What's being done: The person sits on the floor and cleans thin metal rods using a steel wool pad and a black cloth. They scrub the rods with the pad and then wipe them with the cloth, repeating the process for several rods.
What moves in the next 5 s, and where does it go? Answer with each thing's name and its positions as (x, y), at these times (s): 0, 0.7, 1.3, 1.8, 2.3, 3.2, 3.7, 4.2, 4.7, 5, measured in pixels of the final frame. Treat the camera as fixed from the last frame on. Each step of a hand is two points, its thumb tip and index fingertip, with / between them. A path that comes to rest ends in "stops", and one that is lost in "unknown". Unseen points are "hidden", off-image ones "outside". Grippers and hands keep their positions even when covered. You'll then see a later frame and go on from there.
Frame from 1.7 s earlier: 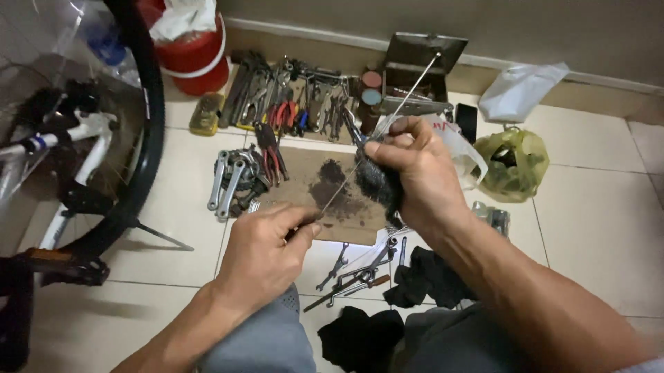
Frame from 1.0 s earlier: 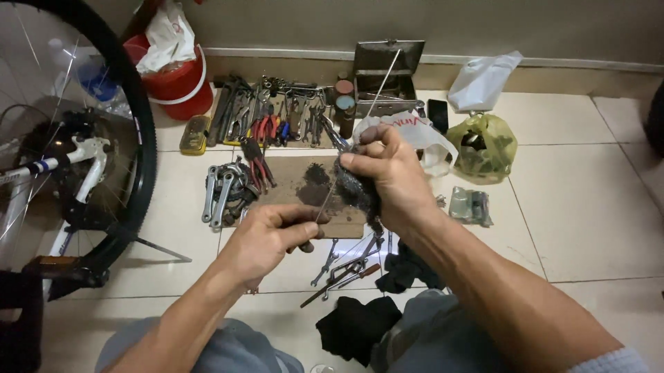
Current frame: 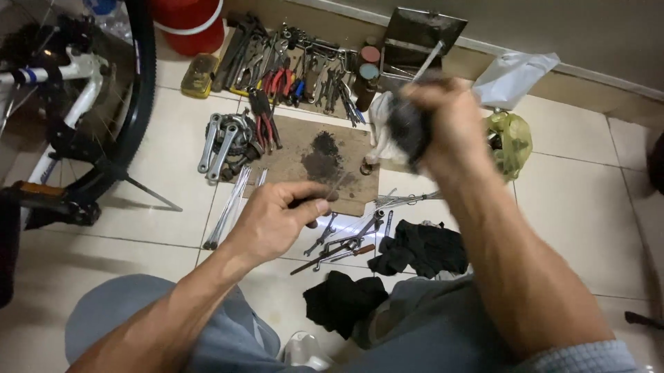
thin metal spoke: (382, 126) (361, 95) (382, 119) (340, 110) (298, 142) (287, 144) (279, 143) (343, 102) (377, 119) (374, 142)
steel wool pad: (408, 124) (345, 185) (389, 152) (347, 197) (322, 246) (322, 242) (316, 243) (348, 178) (388, 138) (406, 138)
left hand: (325, 203)/(334, 191) (316, 190)/(325, 182) (325, 208)/(336, 197) (322, 140)/(326, 126) (311, 126)/(301, 125) (303, 130)/(289, 127) (288, 119)/(280, 117) (322, 158)/(326, 144) (339, 212)/(342, 197) (327, 216)/(329, 205)
right hand: (402, 96)/(419, 78) (330, 156)/(349, 128) (377, 121)/(397, 100) (328, 172)/(345, 148) (302, 234)/(312, 210) (305, 223)/(313, 198) (296, 226)/(308, 203) (330, 151)/(353, 131) (384, 108)/(403, 91) (398, 102)/(421, 90)

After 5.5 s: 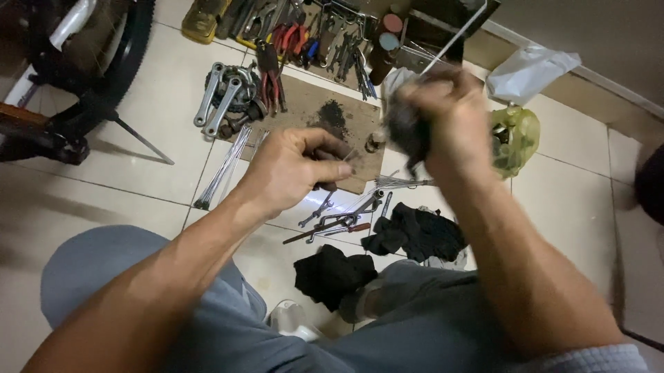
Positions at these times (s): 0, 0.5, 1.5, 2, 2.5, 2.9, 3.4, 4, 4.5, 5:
thin metal spoke: (413, 83) (432, 104) (427, 73) (449, 66) (441, 73) (461, 65) (436, 63) (451, 85) (378, 61) (347, 79)
steel wool pad: (408, 126) (480, 103) (417, 121) (403, 143) (444, 107) (406, 140) (413, 120) (465, 109) (387, 144) (364, 158)
left hand: (352, 173)/(353, 161) (332, 183)/(344, 161) (346, 163)/(347, 153) (353, 155)/(359, 144) (337, 150)/(347, 150) (334, 137)/(344, 146) (334, 143)/(342, 145) (353, 160)/(355, 160) (331, 139)/(343, 127) (312, 138)/(321, 133)
right hand: (406, 93)/(423, 71) (497, 59)/(521, 52) (418, 83)/(449, 62) (398, 111)/(432, 82) (447, 66)/(488, 44) (404, 105)/(439, 76) (409, 85)/(448, 54) (470, 72)/(501, 48) (379, 133)/(397, 103) (349, 144)/(349, 125)

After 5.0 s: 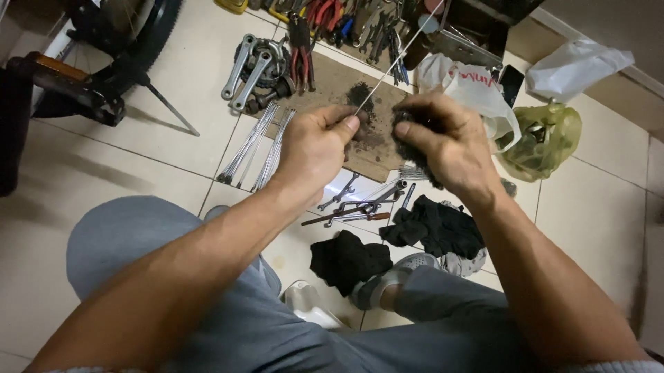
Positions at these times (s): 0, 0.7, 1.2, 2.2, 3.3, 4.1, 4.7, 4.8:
thin metal spoke: (400, 56) (387, 65) (331, 69) (357, 61) (399, 70) (454, 111) (492, 140) (494, 147)
steel wool pad: (413, 143) (389, 171) (363, 190) (400, 193) stops
black cloth: (349, 261) (349, 261) (349, 261) (342, 262) (378, 204) (414, 197) (435, 187) (427, 190)
left hand: (355, 118)/(365, 113) (368, 93)/(370, 102) (325, 49)/(331, 38) (364, 76)/(363, 62) (410, 120)/(412, 116) (422, 136)/(434, 126) (400, 187)/(413, 180) (399, 187)/(411, 177)
right hand: (394, 127)/(396, 107) (365, 163)/(362, 142) (348, 196)/(343, 180) (354, 263)/(346, 263) (411, 173)/(417, 169) (470, 165)/(476, 157) (483, 159)/(495, 141) (472, 160)/(479, 143)

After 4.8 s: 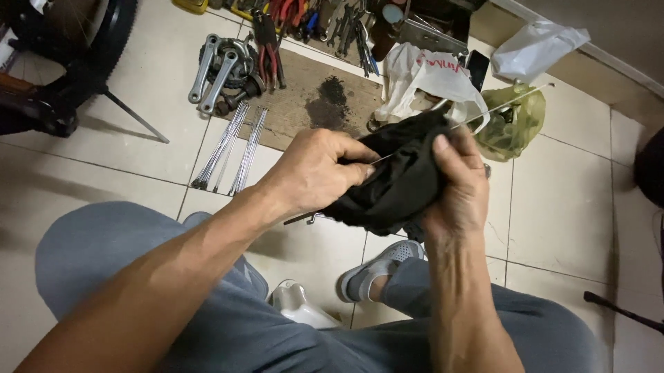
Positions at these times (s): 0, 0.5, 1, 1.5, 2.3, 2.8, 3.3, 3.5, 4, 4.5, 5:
thin metal spoke: (456, 125) (471, 136) (487, 115) (441, 146) (478, 128) (447, 134) (427, 145) (443, 139) (423, 100) (381, 93) (246, 147)
black cloth: (396, 174) (418, 174) (368, 195) (481, 154) (357, 198) (383, 179) (465, 165) (400, 180) (346, 205) (329, 231) (315, 237)
left hand: (369, 173)/(380, 163) (348, 161)/(357, 158) (364, 171)/(370, 178) (337, 178)/(338, 172) (357, 154)/(355, 174) (347, 168)/(348, 187) (329, 155)/(334, 155) (348, 160)/(343, 168) (363, 137)/(361, 134) (358, 148)/(355, 143) (259, 157)/(257, 156)
right hand: (437, 141)/(443, 123) (478, 137)/(477, 124) (389, 158)/(394, 142) (547, 119)/(536, 107) (385, 160)/(390, 147) (435, 139)/(433, 132) (523, 128)/(527, 114) (442, 137)/(443, 138) (338, 167)/(346, 171) (310, 201)/(313, 198) (317, 231)/(322, 231)

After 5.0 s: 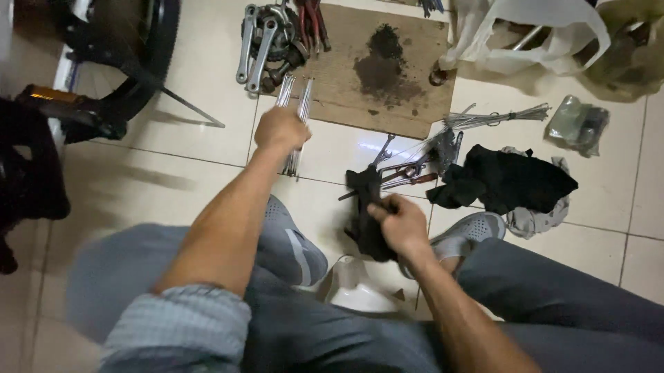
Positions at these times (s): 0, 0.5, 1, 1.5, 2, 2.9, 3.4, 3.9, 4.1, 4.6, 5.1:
steel wool pad: (441, 150) (441, 150) (441, 150) (443, 147) (449, 166) (439, 175) stops
black cloth: (367, 216) (370, 220) (368, 226) (375, 236) (375, 236) (375, 234) (399, 209) (404, 203) (402, 209) (385, 224) (392, 232)
thin metal spoke: hidden hidden hidden (431, 135) (431, 135) (437, 133) (447, 82) (426, 119) (420, 140) (378, 191) (412, 154)
left hand: (301, 133)/(300, 133) (291, 139)/(295, 144) (297, 138)/(299, 136) (379, 183)/(376, 181) (390, 159)/(389, 158) (403, 152)/(409, 153) (410, 143)/(414, 136) (387, 192)/(390, 182) (386, 203)/(388, 192) (372, 214)/(378, 206) (388, 215)/(394, 207)
right hand: (367, 210)/(374, 210) (368, 240)/(375, 234) (376, 207)/(383, 208) (430, 168)/(458, 165) (443, 184)/(459, 185) (381, 226)/(376, 218) (422, 165)/(419, 156) (414, 164)/(426, 144) (401, 175)/(420, 156) (383, 202)/(395, 203) (446, 187)/(455, 163)

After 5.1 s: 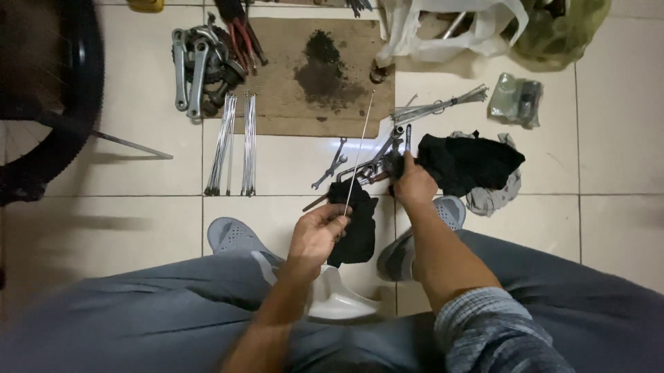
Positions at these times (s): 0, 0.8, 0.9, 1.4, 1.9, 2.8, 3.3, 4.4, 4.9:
steel wool pad: (393, 166) (404, 150) (389, 151) (367, 156) (374, 157) (387, 138) (447, 88) (381, 159) (453, 99)
thin metal spoke: (359, 153) (357, 138) (363, 136) (375, 115) (390, 119) (400, 117) (414, 146) (408, 110) (417, 148)
left hand: (345, 218)/(350, 209) (350, 208)/(353, 194) (354, 206)/(356, 192) (357, 198)/(361, 185) (356, 202)/(361, 193) (356, 205)/(363, 196) (363, 221)/(371, 213) (358, 210)/(365, 199) (358, 218)/(367, 210)
right hand: (402, 178)/(407, 154) (419, 153)/(416, 137) (404, 157)/(401, 136) (379, 167)/(377, 152) (366, 171)/(378, 154) (371, 140)/(377, 145) (453, 84)/(452, 91) (368, 160)/(377, 168) (451, 97)/(456, 106)

